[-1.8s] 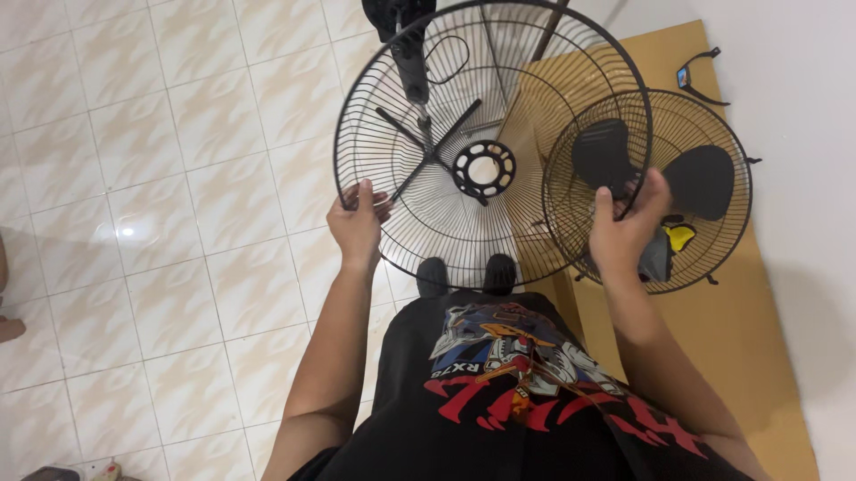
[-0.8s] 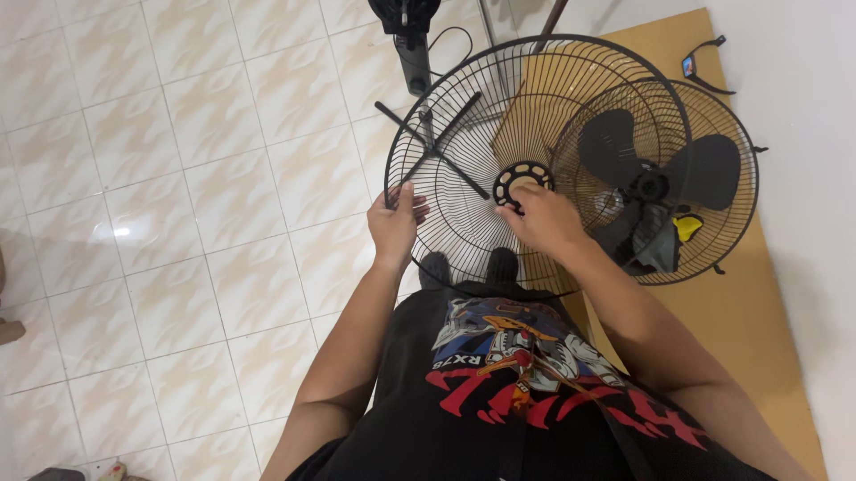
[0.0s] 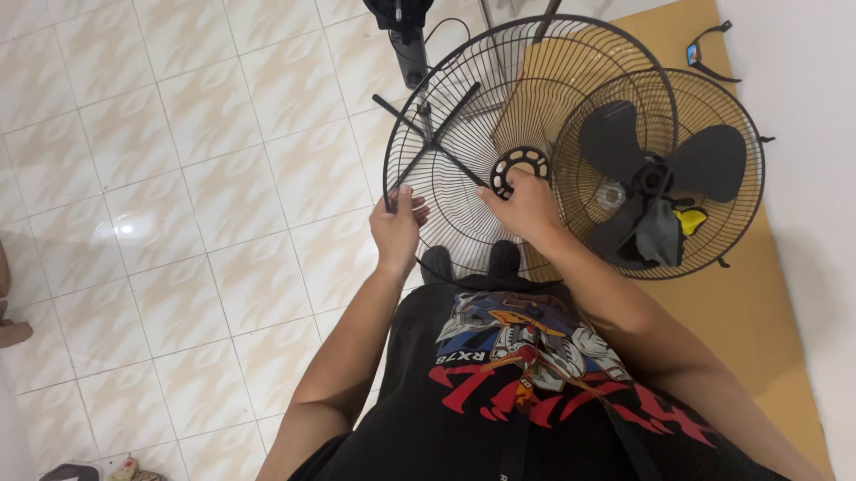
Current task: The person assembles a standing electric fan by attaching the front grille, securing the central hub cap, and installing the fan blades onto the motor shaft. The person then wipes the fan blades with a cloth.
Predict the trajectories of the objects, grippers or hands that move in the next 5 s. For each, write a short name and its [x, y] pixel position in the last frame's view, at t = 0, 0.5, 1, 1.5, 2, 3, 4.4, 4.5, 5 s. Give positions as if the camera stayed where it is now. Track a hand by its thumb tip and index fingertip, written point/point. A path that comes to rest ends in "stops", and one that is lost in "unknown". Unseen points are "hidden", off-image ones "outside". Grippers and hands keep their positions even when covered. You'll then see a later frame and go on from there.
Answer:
black wire fan grille with perforated hub: [524, 166] [535, 152] [522, 167] [527, 163] [524, 161] [524, 161] [531, 159] [532, 149] [526, 143]
left hand: [405, 187]/[414, 193] [421, 186]/[407, 165] [395, 166]/[409, 169] [401, 181]/[415, 181] [402, 187]/[414, 185] [416, 185]/[423, 182] [411, 193]/[421, 188] [417, 203]/[423, 195] [425, 229]/[435, 199]
right hand: [476, 192]/[506, 200] [500, 201]/[522, 180] [486, 213]/[509, 190] [479, 197]/[508, 200] [475, 198]/[503, 195] [477, 193]/[509, 198] [479, 189]/[513, 193] [481, 185]/[516, 180] [490, 197]/[515, 159]

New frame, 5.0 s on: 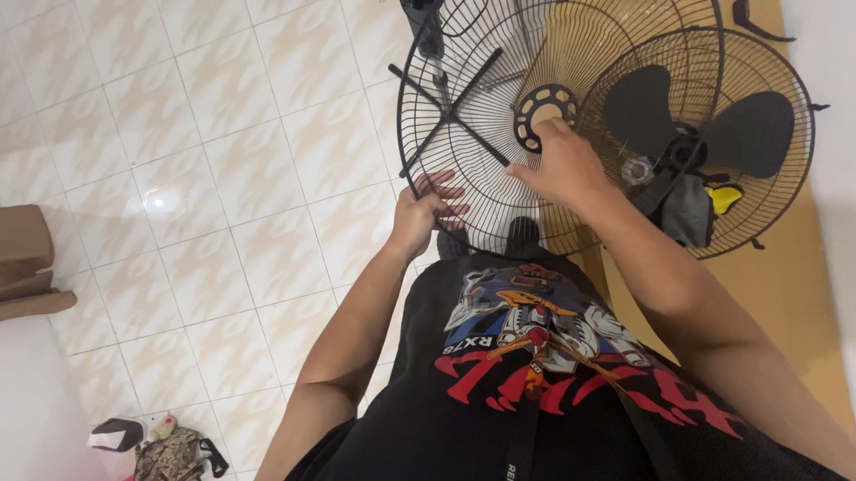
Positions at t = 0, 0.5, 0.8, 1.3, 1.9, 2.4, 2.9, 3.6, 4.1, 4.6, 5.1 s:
black wire fan grille with perforated hub: [551, 112] [548, 118] [551, 121] [557, 117] [541, 98] [568, 147] [520, 138] [489, 150] [489, 141] [486, 129] [465, 20]
left hand: [441, 205]/[452, 173] [435, 204]/[448, 175] [446, 209]/[457, 181] [451, 217]/[460, 185] [432, 203]/[441, 170] [441, 222]/[454, 191] [376, 146]/[400, 142] [377, 166]/[380, 167] [367, 148]/[380, 163] [367, 135]/[368, 137] [329, 35]/[328, 41]
right hand: [509, 171]/[538, 130] [506, 180]/[536, 146] [508, 177]/[540, 144] [512, 176]/[545, 142] [535, 165]/[569, 117] [688, 92]/[732, 70] [640, 114]/[646, 113] [601, 118]/[610, 108] [607, 104]/[612, 106] [607, 101]/[608, 100] outside

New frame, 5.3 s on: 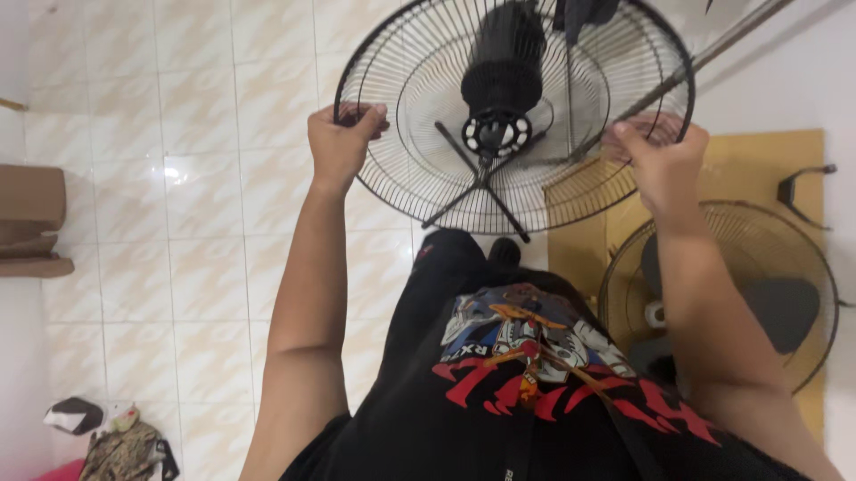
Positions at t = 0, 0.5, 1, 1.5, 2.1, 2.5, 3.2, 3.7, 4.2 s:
black wire fan grille with perforated hub: [502, 123] [486, 107] [472, 114] [474, 121] [480, 123] [480, 122] [476, 116] [480, 118] [462, 115]
left hand: [381, 106]/[380, 111] [368, 80]/[366, 82] [357, 72]/[355, 77] [359, 75]/[357, 82] [394, 50]/[378, 51] [422, 34]/[402, 27] [425, 22]/[409, 5] [436, 25]/[421, 15] [428, 27]/[414, 13]
right hand: [621, 128]/[627, 126] [603, 128]/[621, 124] [587, 144]/[595, 139] [581, 150]/[588, 146] [563, 177]/[573, 174] [544, 183]/[548, 179] [531, 186]/[531, 184] [532, 185]/[531, 184] [580, 147]/[644, 130]

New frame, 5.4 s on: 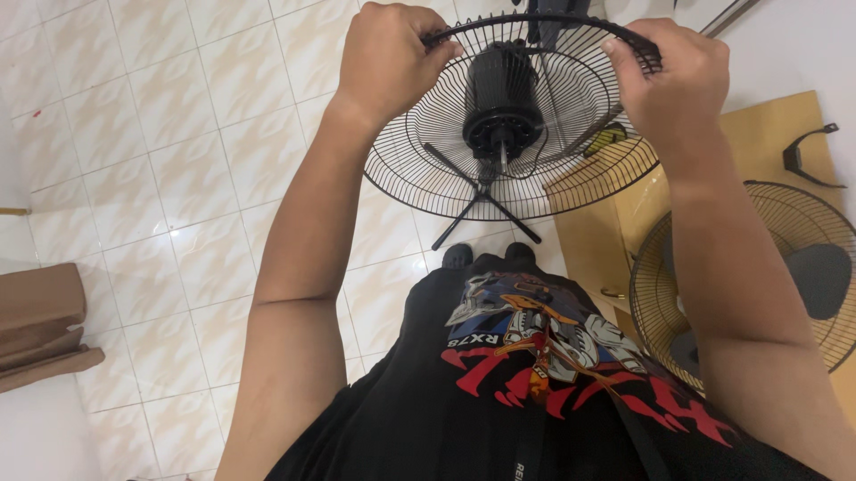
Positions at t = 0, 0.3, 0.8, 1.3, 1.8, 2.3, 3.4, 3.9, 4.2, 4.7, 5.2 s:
black wire fan grille with perforated hub: [506, 128] [504, 129] [507, 129] [509, 119] [514, 111] [510, 107] [529, 114] [524, 107] [522, 108] [534, 112] [497, 34]
left hand: [457, 44]/[445, 38] [458, 51]/[444, 43] [459, 43]/[446, 37] [507, 145]/[487, 156] [508, 114]/[516, 143] [505, 111]/[508, 141] [521, 117]/[505, 156] [516, 109]/[504, 145] [502, 113]/[503, 148] [502, 142]/[505, 156] [520, 200]/[516, 178]
right hand: [614, 46]/[624, 40] [614, 46]/[628, 43] [612, 46]/[629, 44] [616, 40]/[624, 34] [626, 29]/[637, 24] [599, 45]/[629, 44] [524, 153]/[537, 135] [516, 146]/[529, 129] [519, 148]/[531, 131] [532, 153]/[545, 139] [555, 191]/[570, 175]

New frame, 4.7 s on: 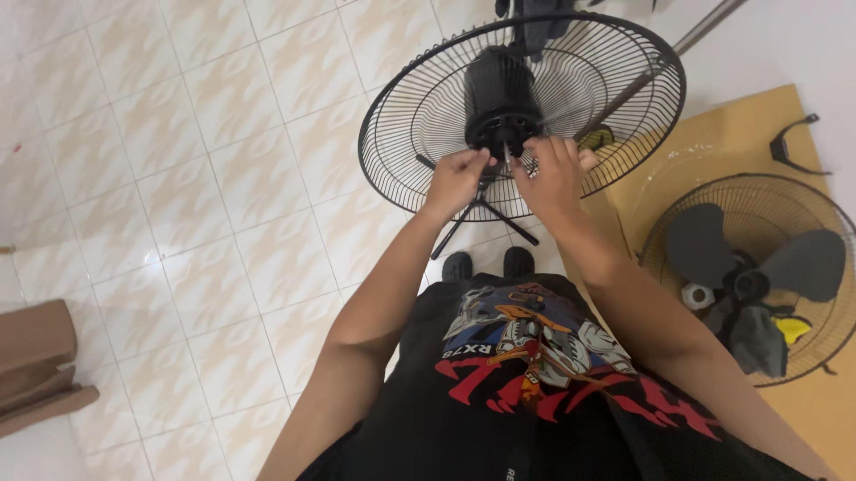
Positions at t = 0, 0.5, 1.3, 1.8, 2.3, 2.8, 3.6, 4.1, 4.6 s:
black wire fan grille with perforated hub: [510, 124] [456, 87] stops
translucent plastic lock nut: [697, 295] [697, 295] [697, 295] [697, 295] [692, 219] [717, 278] [431, 213] [409, 184] [421, 165]
left hand: [485, 154]/[490, 167] [507, 208]/[502, 188] [586, 219]/[581, 186] [593, 253]/[588, 215] [583, 276]/[575, 246] [593, 268]/[601, 231] [480, 215]/[490, 183] [483, 208]/[492, 174] [489, 210]/[497, 177]
right hand: [515, 163]/[526, 148] [541, 198]/[554, 182] [606, 241]/[623, 224] [615, 236]/[623, 217] [622, 246]/[627, 240] [598, 274]/[604, 264] [506, 230]/[507, 193] [508, 212]/[509, 196] [509, 218]/[508, 198]

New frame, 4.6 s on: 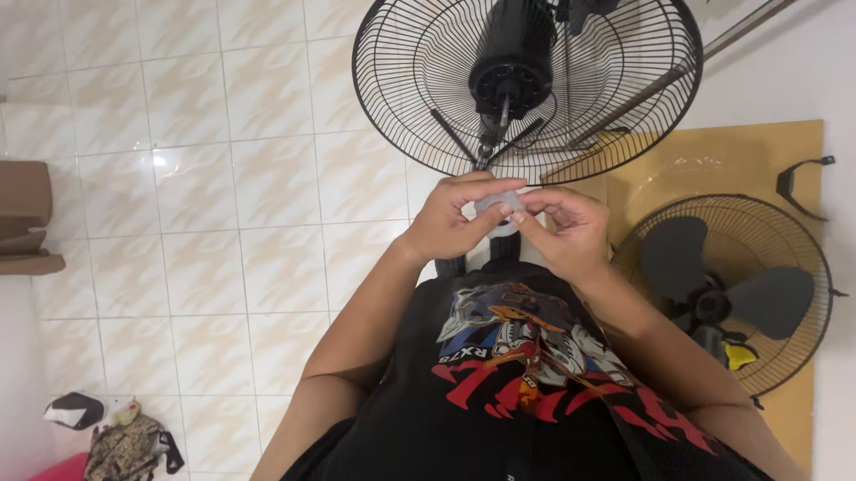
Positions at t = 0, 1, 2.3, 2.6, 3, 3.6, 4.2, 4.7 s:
translucent plastic lock nut: [499, 211] [488, 208] [456, 197] [457, 192] [481, 171] [493, 135] [486, 112] [485, 113]
left hand: [505, 209]/[521, 181] [499, 206]/[515, 176] [483, 166]/[487, 162] [482, 163]/[481, 161] [483, 164]/[486, 151] [481, 145]/[489, 113] [479, 116]/[481, 102] [482, 112]/[481, 101]
right hand: [518, 217]/[522, 199] [531, 197]/[536, 187] [510, 194]/[499, 183] [511, 187]/[494, 178] [512, 177]/[511, 160] [516, 143]/[516, 127] [516, 126]/[520, 109] [517, 124]/[517, 115]

